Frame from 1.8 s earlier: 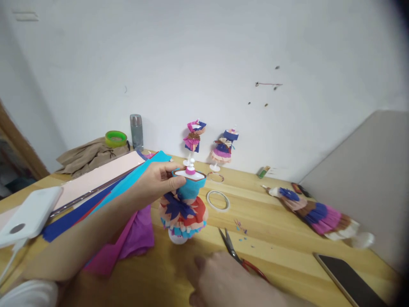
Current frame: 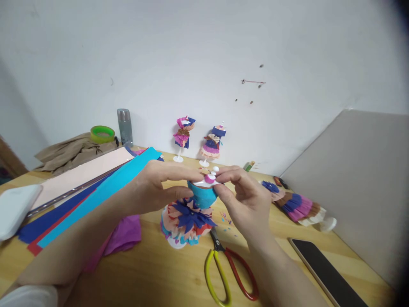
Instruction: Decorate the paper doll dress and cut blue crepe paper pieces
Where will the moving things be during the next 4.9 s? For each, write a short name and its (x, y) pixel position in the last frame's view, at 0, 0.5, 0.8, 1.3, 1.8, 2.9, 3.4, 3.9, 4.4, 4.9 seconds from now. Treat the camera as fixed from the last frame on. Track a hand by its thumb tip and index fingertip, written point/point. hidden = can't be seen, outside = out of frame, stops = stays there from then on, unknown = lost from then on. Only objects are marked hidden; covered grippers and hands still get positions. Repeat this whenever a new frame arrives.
mini mannequin in ruffled paper dress with turquoise bodice: (191, 215) (193, 218) (196, 225) (198, 216) (190, 165) (191, 162) (182, 199) (180, 199) stops
left hand: (194, 195)/(209, 179) (201, 194)/(210, 194) (209, 209)/(216, 211) (153, 139)/(156, 117) (112, 119)/(118, 115) (162, 162)/(163, 168) (171, 166)/(175, 182) unknown
right hand: (216, 184)/(217, 186) (220, 189)/(219, 182) (222, 196)/(220, 191) (227, 186)/(225, 186) (203, 136)/(204, 138) (201, 127)/(205, 136) (183, 165)/(188, 169) (189, 179)/(188, 179) (191, 194)/(191, 199) (189, 194)/(189, 199)

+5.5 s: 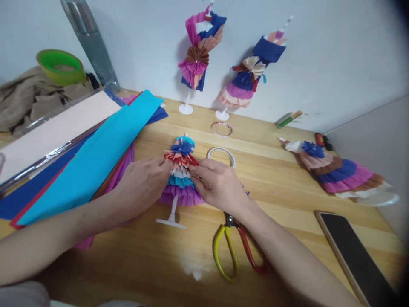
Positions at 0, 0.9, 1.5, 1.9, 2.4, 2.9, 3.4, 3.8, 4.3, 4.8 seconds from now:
left hand: (166, 171)/(163, 178) (168, 173)/(163, 177) (167, 172)/(167, 176) (164, 168)/(158, 175) (171, 174)/(162, 176) (162, 170)/(161, 175) (161, 170)/(161, 176) (161, 172)/(163, 177) (152, 176)/(165, 174) (175, 172)/(183, 169)
right hand: (194, 175)/(191, 179) (201, 172)/(199, 177) (199, 174)/(199, 177) (202, 171)/(201, 175) (197, 173)/(199, 175) (197, 174)/(195, 178) (195, 174)/(196, 179) (195, 178)/(192, 180) (196, 180)/(194, 179) (198, 170)/(191, 170)

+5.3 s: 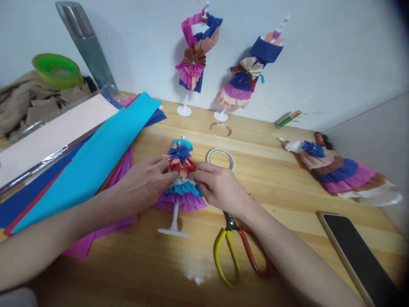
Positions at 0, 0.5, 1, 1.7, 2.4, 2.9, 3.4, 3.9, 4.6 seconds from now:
mini mannequin in ruffled paper dress with turquoise bodice: (181, 175) (182, 177) (180, 175) (180, 175) (181, 177) (184, 167) (192, 145) (190, 144) (182, 154)
left hand: (172, 180)/(182, 177) (175, 181)/(183, 179) (171, 169)/(172, 170) (164, 154)/(160, 158) (176, 145)/(181, 160) (194, 146)/(191, 140) (205, 135)/(201, 134) (193, 133)/(193, 131) (194, 125)/(189, 131)
right hand: (201, 179)/(186, 179) (200, 180)/(182, 179) (210, 174)/(196, 179) (208, 172)/(199, 178) (194, 175)/(188, 162) (216, 166)/(209, 152) (220, 150)/(218, 156) (231, 155)/(221, 151) (215, 162)/(210, 163)

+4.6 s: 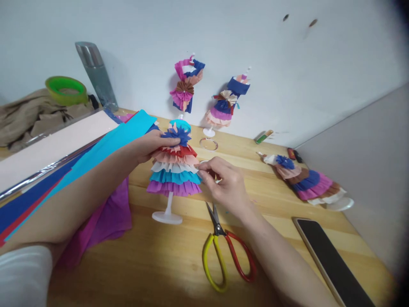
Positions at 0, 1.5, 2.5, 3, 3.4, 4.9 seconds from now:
mini mannequin in ruffled paper dress with turquoise bodice: (175, 164) (178, 166) (177, 166) (176, 165) (178, 164) (176, 136)
left hand: (185, 141)/(181, 145) (187, 146)/(185, 150) (186, 147)/(185, 148) (185, 147)/(181, 150) (187, 148)/(183, 150) (174, 121)/(174, 124)
right hand: (202, 171)/(198, 172) (203, 170)/(200, 175) (204, 172)/(200, 176) (204, 178)/(193, 172) (198, 175)/(196, 178) (190, 182)/(191, 168)

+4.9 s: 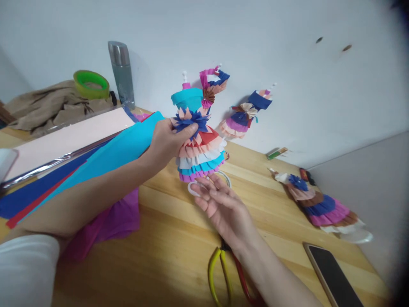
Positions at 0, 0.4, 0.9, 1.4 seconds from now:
mini mannequin in ruffled paper dress with turquoise bodice: (197, 142) (204, 149) (205, 155) (210, 156)
left hand: (199, 126)/(197, 130) (204, 135)/(201, 139) (209, 144)/(203, 150) (214, 141)/(208, 147)
right hand: (210, 191)/(209, 177) (212, 187)/(212, 180) (206, 187)/(203, 165) (214, 180)/(217, 158)

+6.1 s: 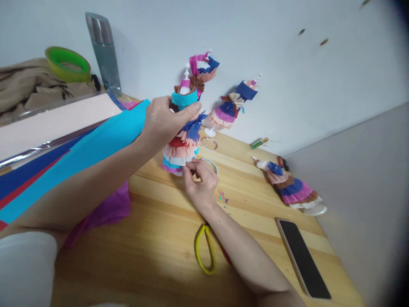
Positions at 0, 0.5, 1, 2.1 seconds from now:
right hand: (187, 166)/(184, 170) (187, 165)/(190, 160) (187, 164)/(184, 169) (184, 176)/(178, 173)

